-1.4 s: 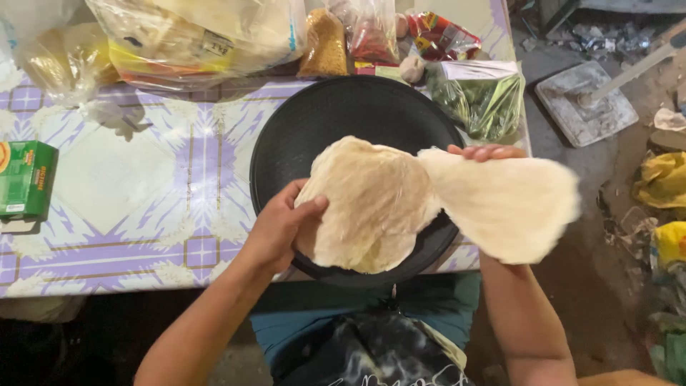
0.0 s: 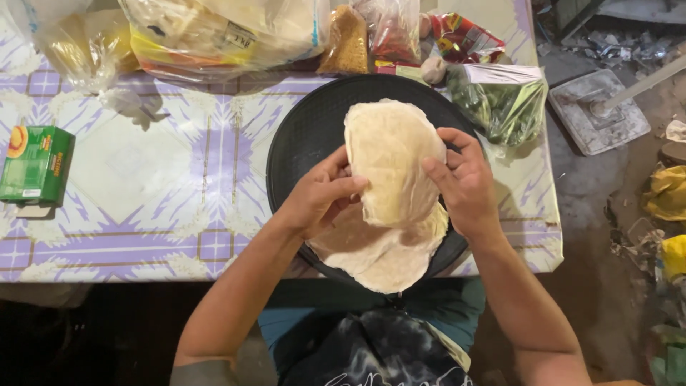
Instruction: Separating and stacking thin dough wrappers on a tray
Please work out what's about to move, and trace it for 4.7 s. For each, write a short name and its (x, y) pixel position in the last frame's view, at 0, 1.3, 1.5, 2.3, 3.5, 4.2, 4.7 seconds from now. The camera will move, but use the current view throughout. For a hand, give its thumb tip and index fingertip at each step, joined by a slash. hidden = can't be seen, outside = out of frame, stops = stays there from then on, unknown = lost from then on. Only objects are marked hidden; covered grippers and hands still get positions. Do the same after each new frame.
thin oval stack of dough wrappers: (393, 161) (386, 191) (386, 189) (385, 194) (406, 190) (391, 206) (396, 203)
left hand: (367, 183)/(375, 139) (375, 226)/(370, 170) (374, 226)/(371, 171) (373, 229)/(377, 178) (411, 212)/(405, 189) (385, 181)/(390, 175) (379, 186)/(385, 181)
right hand: (427, 161)/(441, 133) (398, 226)/(398, 230) (399, 225)/(400, 219) (397, 203)/(398, 198) (407, 197)/(417, 184) (440, 191)/(431, 182) (444, 180)/(449, 174)

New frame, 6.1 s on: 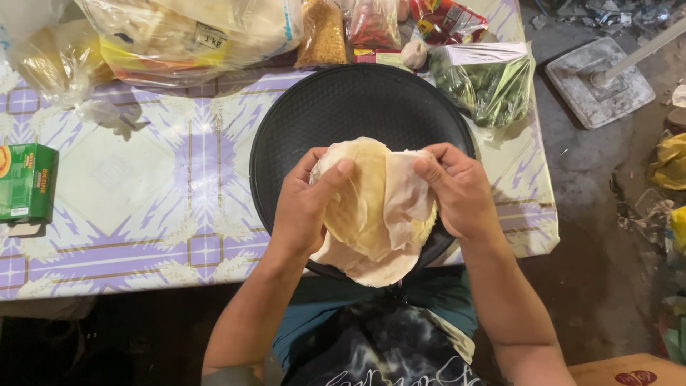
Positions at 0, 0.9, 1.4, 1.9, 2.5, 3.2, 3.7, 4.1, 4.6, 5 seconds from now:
thin oval stack of dough wrappers: (358, 197) (347, 196) (362, 193) (367, 189) (349, 177) (329, 169) (324, 192) (364, 180) (325, 174) (369, 216)
single torn translucent dough wrapper: (407, 195) (413, 183) (417, 190) (405, 204) (448, 180) (452, 164) (405, 185) (418, 210) (420, 219) (447, 164)
left hand: (349, 163)/(344, 162) (315, 175)/(313, 172) (357, 173)/(350, 158) (361, 166)/(351, 149) (291, 154)/(291, 148) (256, 172)/(260, 164) (286, 169)/(287, 157) (312, 144)/(319, 124) (250, 140)/(256, 124) (330, 169)/(329, 160)
right hand: (419, 158)/(418, 159) (460, 140)/(455, 138) (426, 175)/(420, 154) (407, 185)/(413, 183) (476, 159)/(477, 158) (489, 145)/(484, 151) (446, 181)/(442, 156) (392, 231)/(391, 211) (415, 229)/(422, 227) (435, 154)/(443, 156)

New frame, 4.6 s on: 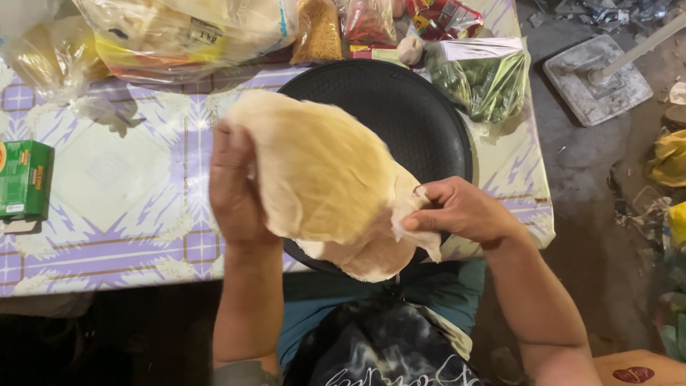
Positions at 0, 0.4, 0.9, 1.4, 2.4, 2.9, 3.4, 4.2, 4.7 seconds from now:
thin oval stack of dough wrappers: (317, 169) (364, 212) (362, 209) (362, 209) (362, 209) (362, 209) (362, 209) (359, 209) (355, 201)
single torn translucent dough wrapper: (414, 214) (439, 160) (391, 145) (388, 117) (384, 110) (377, 98) (378, 106) stops
left hand: (243, 136)/(249, 120) (324, 166)/(323, 157) (358, 169)/(393, 159) (351, 99)/(350, 118) (346, 86)/(350, 87) (342, 123)/(343, 122) (337, 131)/(345, 124) (347, 250)/(346, 250) (337, 229)/(333, 197)
right hand: (410, 226)/(417, 224) (429, 150)/(436, 151) (427, 86)/(430, 82) (429, 92)/(436, 89) (432, 99)/(433, 100) (440, 101)/(436, 99) (425, 129)/(416, 128) (373, 268)/(381, 254) (391, 262)/(394, 260)

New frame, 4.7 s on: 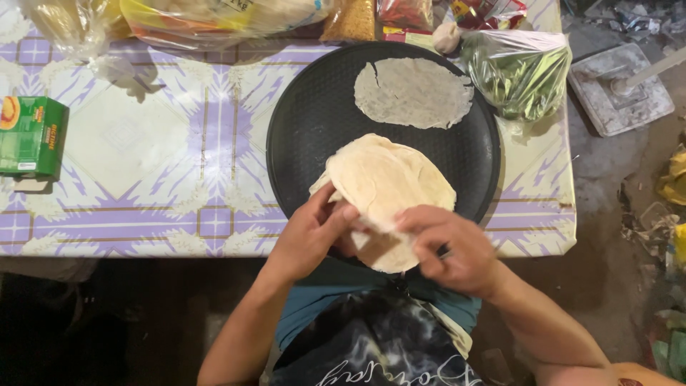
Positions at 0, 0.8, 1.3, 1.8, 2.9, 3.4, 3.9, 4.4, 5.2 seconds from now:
thin oval stack of dough wrappers: (384, 187) (401, 124) (400, 141) (397, 146) (403, 153) (393, 172) (392, 182) (383, 187) (396, 191)
left hand: (359, 214)/(355, 181) (376, 108)/(383, 96) (382, 146)/(386, 143) (387, 154)/(389, 153) (400, 174)/(390, 143) (374, 184)/(375, 168) (362, 204)/(363, 195) (342, 186)/(351, 176) (363, 201)/(375, 191)
right hand: (413, 253)/(415, 250) (396, 133)/(405, 119) (396, 152)/(409, 141) (391, 160)/(407, 155) (399, 175)/(413, 165) (385, 198)/(399, 168) (390, 197)/(396, 190) (402, 203)/(403, 195) (408, 195)/(415, 189)

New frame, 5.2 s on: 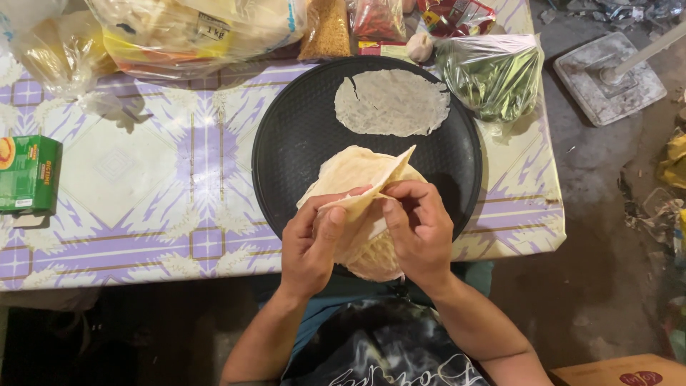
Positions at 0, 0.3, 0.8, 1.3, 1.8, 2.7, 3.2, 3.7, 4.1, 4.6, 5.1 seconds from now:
thin oval stack of dough wrappers: (369, 197) (368, 197) (361, 204) (352, 215) (367, 205) (369, 198) (372, 202) (369, 202) (374, 192) (377, 199) (377, 192)
left hand: (339, 210)/(352, 199) (344, 212)/(354, 199) (336, 213)/(343, 195) (342, 214)/(338, 173) (357, 220)/(366, 191) (364, 211)/(371, 183) (375, 212)/(370, 168) (358, 193)/(364, 162) (372, 206)/(383, 173) (373, 206)/(384, 173) (374, 196)/(384, 179)
right hand: (386, 200)/(393, 194) (388, 199)/(388, 194) (393, 188)/(399, 188) (391, 197)/(400, 188) (380, 197)/(384, 190) (378, 220)/(398, 174) (398, 193)/(408, 188) (415, 190)/(402, 164) (375, 188)/(394, 174) (417, 166)/(411, 167) (383, 194)/(397, 178)

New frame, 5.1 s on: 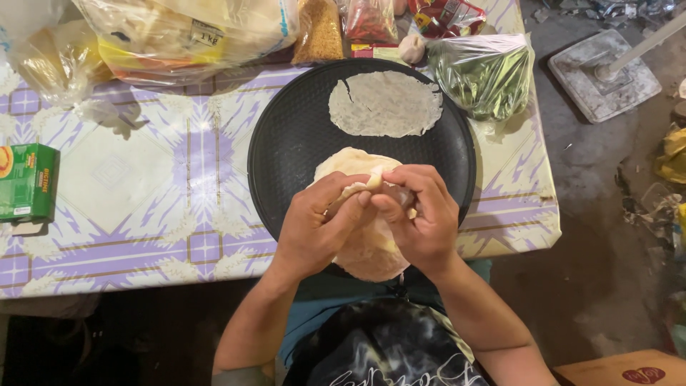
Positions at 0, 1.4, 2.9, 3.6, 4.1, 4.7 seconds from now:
thin oval stack of dough wrappers: (371, 191) (373, 197) (375, 196) (370, 194) (367, 198) (343, 196)
left hand: (368, 194)/(378, 178) (359, 195)/(370, 176) (378, 202)/(381, 189) (369, 192)/(383, 176) (355, 190)/(371, 171) (313, 175)/(328, 153)
right hand: (377, 193)/(391, 177) (384, 189)/(392, 183) (409, 178)/(407, 177) (390, 192)/(400, 171) (401, 179)/(398, 174) (415, 176)/(412, 169)

